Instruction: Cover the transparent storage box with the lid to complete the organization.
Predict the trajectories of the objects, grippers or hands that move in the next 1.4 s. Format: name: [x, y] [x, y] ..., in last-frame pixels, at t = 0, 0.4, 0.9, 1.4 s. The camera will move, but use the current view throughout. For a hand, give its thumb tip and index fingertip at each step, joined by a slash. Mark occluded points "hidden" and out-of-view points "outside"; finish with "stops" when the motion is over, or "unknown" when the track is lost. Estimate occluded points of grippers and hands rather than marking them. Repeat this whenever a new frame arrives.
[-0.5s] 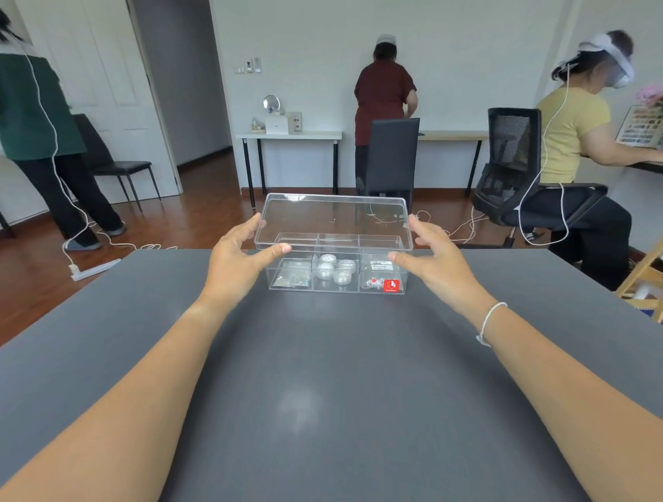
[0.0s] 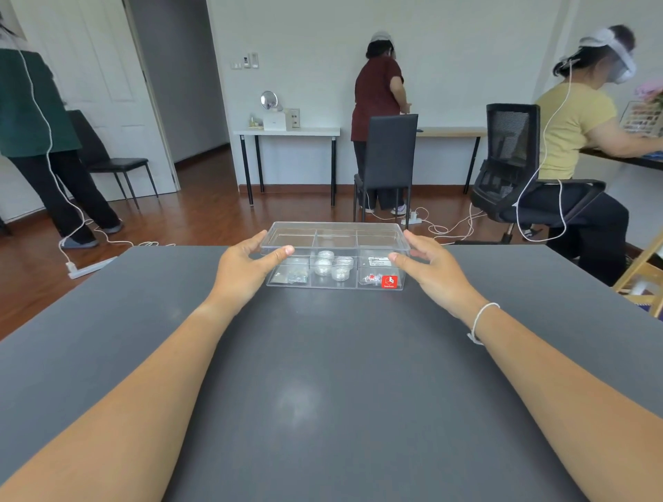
left hand: [291, 247]/[267, 228] [292, 249]/[269, 231] [292, 255]/[270, 235] [293, 261]/[276, 242]

